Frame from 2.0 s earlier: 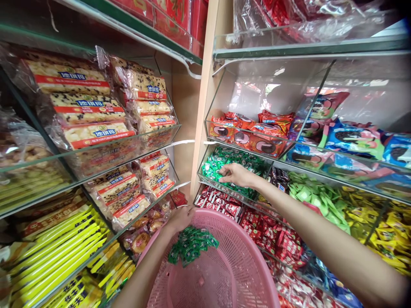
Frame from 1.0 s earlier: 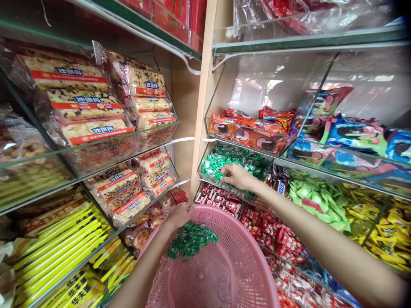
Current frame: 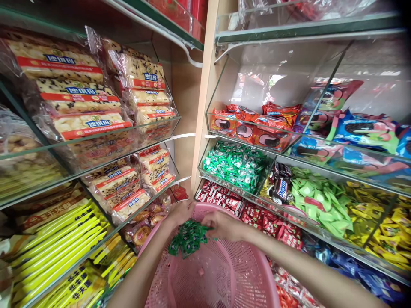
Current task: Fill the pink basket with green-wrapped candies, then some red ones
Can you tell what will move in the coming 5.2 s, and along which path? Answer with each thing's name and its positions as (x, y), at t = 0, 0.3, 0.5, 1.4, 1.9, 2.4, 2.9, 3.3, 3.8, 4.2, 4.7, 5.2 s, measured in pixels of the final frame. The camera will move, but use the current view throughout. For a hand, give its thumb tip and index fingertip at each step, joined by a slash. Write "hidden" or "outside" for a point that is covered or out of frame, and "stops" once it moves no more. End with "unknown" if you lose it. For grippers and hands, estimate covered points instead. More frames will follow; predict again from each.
green-wrapped candy: (209, 230) (208, 243) (206, 246) (208, 252) (207, 245) hidden hidden hidden hidden hidden hidden hidden
right hand: (208, 235)/(206, 233) (211, 248)/(207, 245) (210, 246)/(207, 246) (213, 261)/(207, 247) (210, 251)/(207, 236) (216, 252)/(210, 232) (214, 256)/(212, 236) (213, 247)/(212, 235) (211, 248)/(211, 235) (211, 249)/(209, 232) (208, 235)/(207, 239) (209, 253)/(208, 243)

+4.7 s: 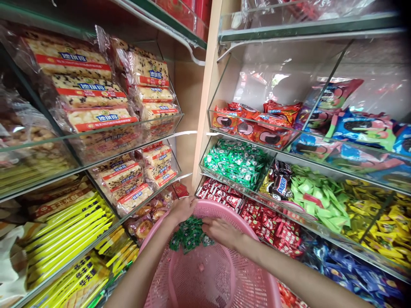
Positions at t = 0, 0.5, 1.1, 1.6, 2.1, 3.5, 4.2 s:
right hand: (208, 230)/(207, 234) (209, 246)/(208, 238) (208, 248)/(207, 234) (207, 247)/(207, 233) (211, 212)/(214, 206) (240, 169)/(240, 167) (236, 165)/(236, 164)

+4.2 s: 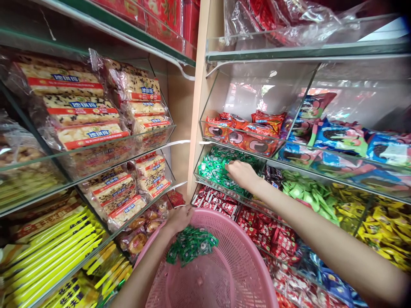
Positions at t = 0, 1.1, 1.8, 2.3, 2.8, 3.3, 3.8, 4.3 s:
right hand: (230, 173)/(230, 172) (226, 178)/(227, 174) (227, 173)/(225, 173) (226, 175)/(226, 172) (224, 177)/(231, 177) (219, 180)/(224, 180) (226, 177)/(227, 174) (225, 181)/(225, 176)

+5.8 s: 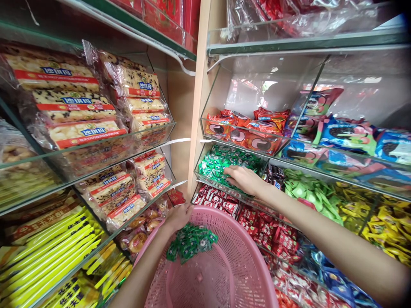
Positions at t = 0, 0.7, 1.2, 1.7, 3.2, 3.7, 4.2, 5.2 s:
pink plastic basket: (206, 265) (206, 269) (207, 268) (206, 270) (207, 272) (208, 274) (209, 276) hidden
green-wrapped candy: (227, 176) (236, 172) (189, 246) (186, 241) hidden hidden hidden hidden
right hand: (228, 178)/(227, 178) (232, 176)/(228, 172) (189, 253)/(185, 250) (186, 248)/(184, 245) (191, 239)/(191, 233) (194, 252)/(194, 237) (198, 238)/(197, 237) (202, 225)/(205, 222)

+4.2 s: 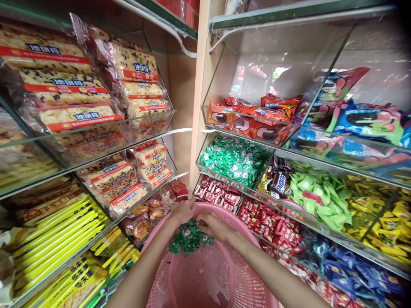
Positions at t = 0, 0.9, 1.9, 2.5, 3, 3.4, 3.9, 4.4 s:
pink plastic basket: (209, 262) hidden (208, 252) stops
right hand: (199, 227)/(198, 226) (202, 215)/(205, 212) (236, 167)/(230, 163) (241, 168)/(227, 169) (242, 168)/(235, 167) (231, 167)/(235, 161) (233, 176)/(234, 171) (233, 171)/(227, 165)

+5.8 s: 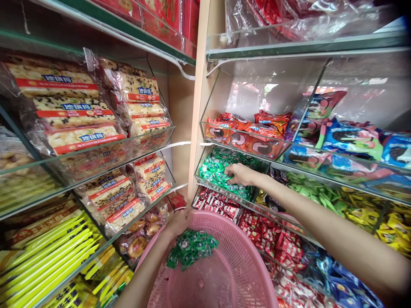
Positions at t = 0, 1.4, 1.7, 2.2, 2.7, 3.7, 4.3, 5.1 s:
pink plastic basket: (207, 269) (208, 272) (208, 274) (208, 275) (209, 276) hidden (210, 278) (210, 279)
green-wrapped candy: hidden (227, 177) (210, 186) (197, 232) hidden hidden hidden hidden
right hand: (229, 183)/(228, 179) (228, 180)/(228, 178) (212, 192)/(211, 189) (203, 228)/(198, 227) (202, 235)/(200, 230) (188, 236)/(181, 232) (187, 237)/(184, 229) (193, 237)/(186, 234)

